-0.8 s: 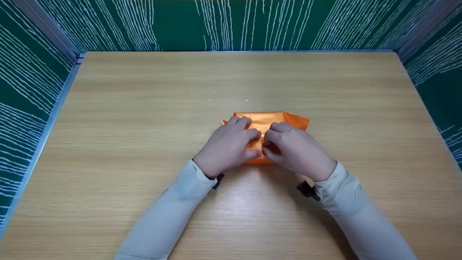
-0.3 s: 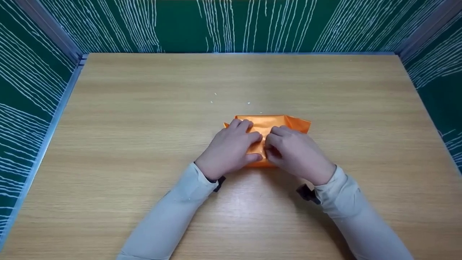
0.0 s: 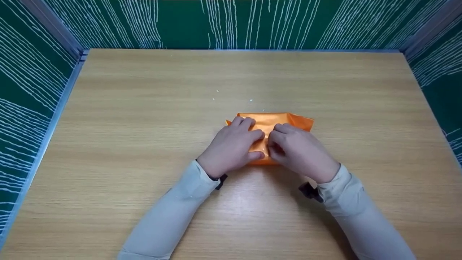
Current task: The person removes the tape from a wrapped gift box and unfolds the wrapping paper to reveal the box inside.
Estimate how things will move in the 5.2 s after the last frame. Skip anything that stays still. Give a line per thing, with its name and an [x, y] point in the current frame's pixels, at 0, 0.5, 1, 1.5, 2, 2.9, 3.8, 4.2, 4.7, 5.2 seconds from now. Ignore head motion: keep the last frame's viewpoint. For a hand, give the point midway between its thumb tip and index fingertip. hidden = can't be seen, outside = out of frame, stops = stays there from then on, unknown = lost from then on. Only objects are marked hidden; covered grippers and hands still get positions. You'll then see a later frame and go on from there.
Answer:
small strip of clear tape: hidden hidden [267, 144] [268, 144] [269, 144] [270, 145] [279, 144] stops
left hand: [272, 146] [270, 146] [271, 144] [270, 144] [271, 144] [271, 143] [269, 139] [267, 134] [253, 129] [244, 135]
right hand: [281, 147] [280, 149] [279, 149] [282, 148] [284, 147] [284, 143] [295, 149] [296, 149] [293, 145] [291, 148]

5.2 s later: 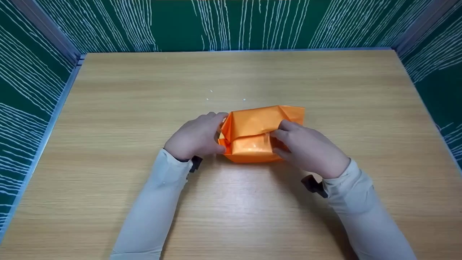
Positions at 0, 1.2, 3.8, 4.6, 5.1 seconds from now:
orange wrapping paper with pale yellow inside: [257, 134] [256, 135] [257, 148] [257, 164] [257, 162]
left hand: [236, 133] [233, 142] [229, 118] [227, 122] [240, 127]
right hand: [282, 144] [280, 147] [291, 128] [288, 129] [286, 118]

